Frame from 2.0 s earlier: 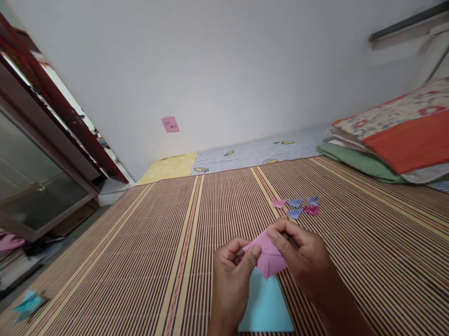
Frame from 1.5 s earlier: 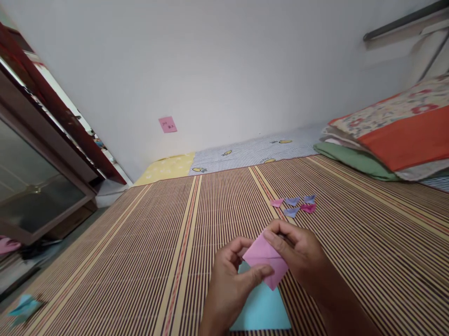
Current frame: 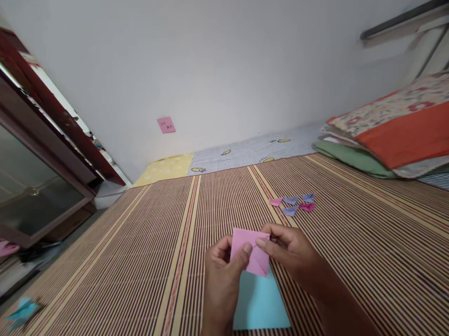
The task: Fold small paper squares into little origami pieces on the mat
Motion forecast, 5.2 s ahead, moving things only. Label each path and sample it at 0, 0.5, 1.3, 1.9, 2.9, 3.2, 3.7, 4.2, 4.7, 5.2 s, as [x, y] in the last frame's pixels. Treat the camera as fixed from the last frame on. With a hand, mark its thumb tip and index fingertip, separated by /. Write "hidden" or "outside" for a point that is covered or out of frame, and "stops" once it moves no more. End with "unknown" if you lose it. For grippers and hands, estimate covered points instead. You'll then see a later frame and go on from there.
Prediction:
pink origami paper: [250, 251] [253, 251] [258, 254] [260, 251] [260, 252] [259, 252] [260, 259] [265, 265] [267, 272] [273, 284]
left hand: [250, 243]/[249, 250] [254, 242]/[253, 243] [258, 242]/[261, 249] [259, 246]/[260, 257] [264, 248]/[263, 253] [263, 249]/[260, 254] [262, 249]/[263, 259] [264, 248]/[266, 268] [263, 250]/[265, 268] [270, 263]/[268, 277]
right hand: [255, 238]/[262, 251] [254, 240]/[261, 252] [256, 245]/[266, 254] [259, 245]/[266, 252] [260, 246]/[265, 254] [259, 246]/[266, 256] [262, 240]/[269, 251] [262, 238]/[267, 251] [262, 242]/[268, 253] [260, 250]/[270, 260]

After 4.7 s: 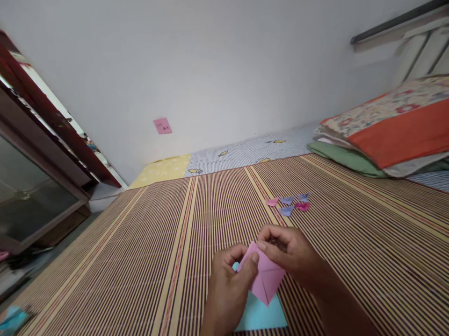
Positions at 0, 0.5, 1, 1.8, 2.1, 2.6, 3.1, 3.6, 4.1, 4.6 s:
pink origami paper: [262, 273] [268, 284] [256, 269] [253, 255] [258, 253] [263, 247] [268, 254] [249, 231] [257, 231] [248, 245]
left hand: [258, 251]/[261, 268] [265, 263]/[263, 277] [251, 246]/[254, 260] [244, 240]/[246, 250] [250, 246]/[246, 258] [256, 251]/[250, 262] [258, 256]/[256, 271] [245, 240]/[241, 249] [255, 241]/[248, 244] [249, 251]/[248, 240]
right hand: [257, 242]/[263, 253] [256, 251]/[265, 260] [254, 256]/[270, 265] [248, 247]/[255, 251] [252, 245]/[253, 250] [255, 236]/[260, 242] [256, 237]/[258, 244] [257, 226]/[253, 222] [255, 233]/[254, 236] [253, 244]/[252, 252]

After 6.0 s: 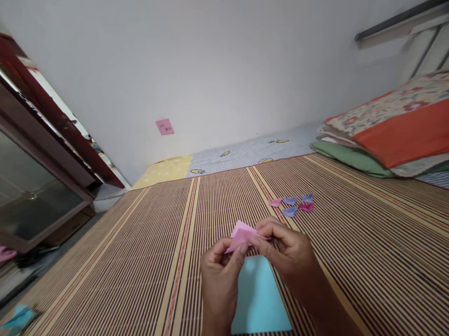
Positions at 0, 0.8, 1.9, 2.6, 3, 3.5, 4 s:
left hand: [249, 244]/[247, 248] [255, 243]/[254, 250] [247, 244]/[248, 239] [245, 248]/[248, 239] [247, 240]/[253, 239] [249, 240]/[251, 239] [250, 239]/[247, 239]
right hand: [251, 236]/[258, 249] [257, 235]/[262, 242] [261, 247]/[254, 254] [256, 247]/[260, 255] [258, 240]/[264, 249] stops

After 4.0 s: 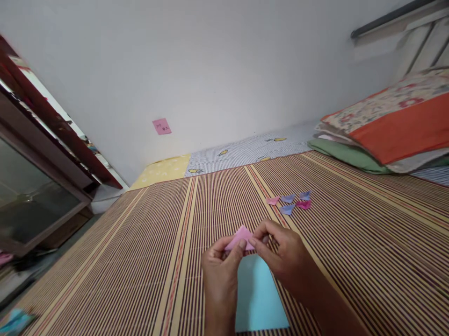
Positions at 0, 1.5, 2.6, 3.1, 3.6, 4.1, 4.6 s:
pink origami paper: [242, 239] [247, 245] [249, 245] [249, 244] [248, 243] [250, 244] [253, 243]
left hand: [246, 238]/[243, 238] [246, 240]/[249, 250] [251, 242]/[253, 250] [249, 242]/[251, 247] [248, 241]/[250, 244] [251, 242]/[257, 246] [262, 252]/[260, 245]
right hand: [252, 236]/[257, 247] [254, 239]/[256, 242] [257, 248]/[266, 257] [260, 252]/[266, 261] [256, 252]/[264, 260] [255, 241]/[263, 253] [261, 238]/[262, 239]

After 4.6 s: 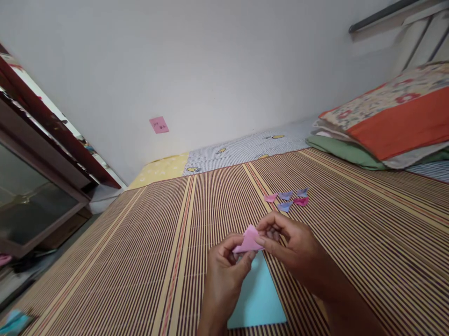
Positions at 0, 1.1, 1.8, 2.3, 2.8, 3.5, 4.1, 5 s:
left hand: [259, 250]/[257, 243] [245, 236]/[236, 228] [244, 235]/[243, 238] [247, 235]/[244, 236] [247, 233]/[246, 235] [252, 235]/[252, 241] [260, 240]/[255, 240] [258, 240]/[254, 241]
right hand: [258, 236]/[259, 237] [252, 229]/[255, 239] [247, 235]/[251, 242] [249, 239]/[256, 245] [259, 229]/[254, 225] [258, 230]/[261, 235] [259, 230]/[256, 224] [256, 234]/[261, 243]

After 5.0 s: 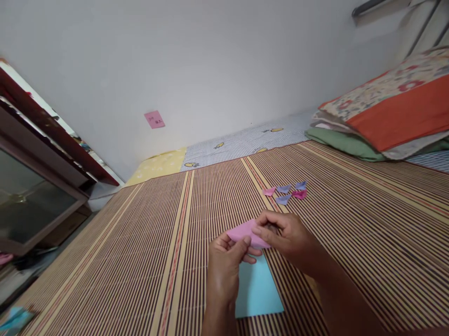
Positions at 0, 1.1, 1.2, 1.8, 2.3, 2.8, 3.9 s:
pink origami paper: [248, 234] [234, 229] [234, 229] [236, 220] [233, 221] [233, 224] [234, 227]
left hand: [254, 234]/[251, 235] [232, 227]/[236, 238] [232, 227]/[237, 238] [230, 225]/[222, 219] [225, 226]/[220, 220] [228, 227]/[223, 218] [229, 228]/[221, 228]
right hand: [253, 228]/[257, 236] [243, 229]/[248, 241] [243, 228]/[249, 240] [247, 219]/[252, 232] [244, 221]/[249, 234] [244, 223]/[249, 237] [244, 223]/[254, 239]

